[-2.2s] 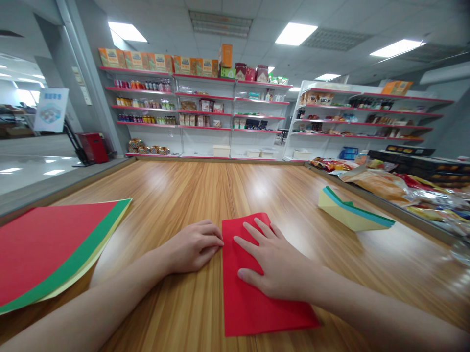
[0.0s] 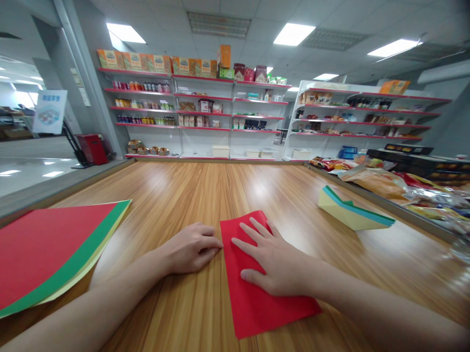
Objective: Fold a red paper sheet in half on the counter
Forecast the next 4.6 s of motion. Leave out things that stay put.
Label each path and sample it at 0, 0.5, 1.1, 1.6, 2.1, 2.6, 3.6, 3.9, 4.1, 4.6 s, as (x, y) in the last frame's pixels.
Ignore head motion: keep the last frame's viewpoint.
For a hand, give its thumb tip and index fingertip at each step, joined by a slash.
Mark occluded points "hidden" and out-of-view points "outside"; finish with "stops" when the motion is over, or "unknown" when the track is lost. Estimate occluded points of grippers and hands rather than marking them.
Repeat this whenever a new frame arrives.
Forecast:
left hand: (217, 249)/(223, 252) (217, 251)/(222, 253) (217, 255)/(222, 259) (217, 255)/(223, 259) (217, 255)/(224, 259) (218, 255)/(224, 258) (222, 257)/(224, 264) (228, 262)/(229, 263) (238, 277)/(235, 261) (242, 300)/(232, 268)

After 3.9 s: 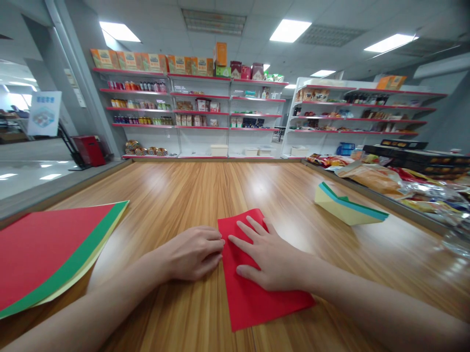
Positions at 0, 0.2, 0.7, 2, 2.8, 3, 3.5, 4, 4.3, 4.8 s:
left hand: (224, 259)/(225, 260) (233, 274)/(231, 258) (237, 296)/(228, 266) (242, 309)/(228, 263) (243, 310)/(228, 263) (243, 313)/(232, 262) (243, 324)/(229, 265) (245, 322)/(236, 257) (247, 322)/(231, 261) (245, 326)/(225, 266)

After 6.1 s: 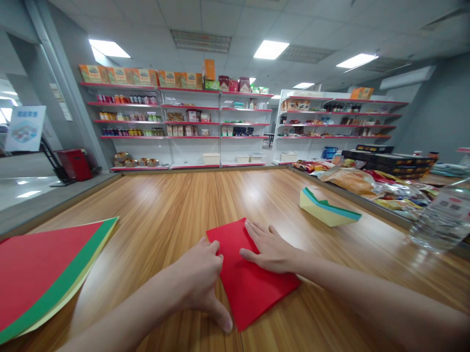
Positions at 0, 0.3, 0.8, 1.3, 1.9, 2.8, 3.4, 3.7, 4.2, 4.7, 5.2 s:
folded red paper sheet: (247, 265) (247, 261) (246, 255) (232, 250) (234, 267) (233, 270) (235, 271) (236, 272) (236, 271) (236, 261) (231, 235)
left hand: (236, 336)/(220, 276) (237, 336)/(220, 272) (233, 266)/(222, 259) (222, 241)/(223, 242) (221, 239)/(225, 247) (215, 232)/(222, 235) (217, 237)/(223, 234) (218, 238)/(223, 233) (219, 237)/(222, 234) (221, 240)/(226, 243) (220, 241)/(225, 243)
right hand: (241, 252)/(245, 222) (235, 245)/(241, 219) (251, 227)/(249, 229) (251, 219)/(251, 228) (256, 215)/(251, 225) (252, 222)/(243, 224) (252, 224)/(247, 229) (253, 224)/(248, 231) (252, 224)/(246, 228) (254, 219)/(246, 227) (249, 224)/(244, 236)

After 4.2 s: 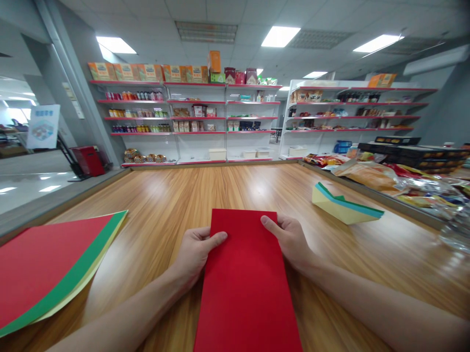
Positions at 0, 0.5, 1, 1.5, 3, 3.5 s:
folded red paper sheet: (246, 269) (246, 258) (240, 231) (243, 220) (229, 213) (228, 234)
left hand: (228, 233)/(231, 230) (230, 236)/(235, 239) (229, 237)/(234, 239) (230, 236)/(239, 240) (213, 218)/(217, 230) (216, 222)/(219, 224)
right hand: (263, 220)/(257, 224) (266, 215)/(256, 223) (259, 220)/(254, 232) (261, 220)/(256, 229) (253, 233)/(262, 260) (253, 238)/(261, 258)

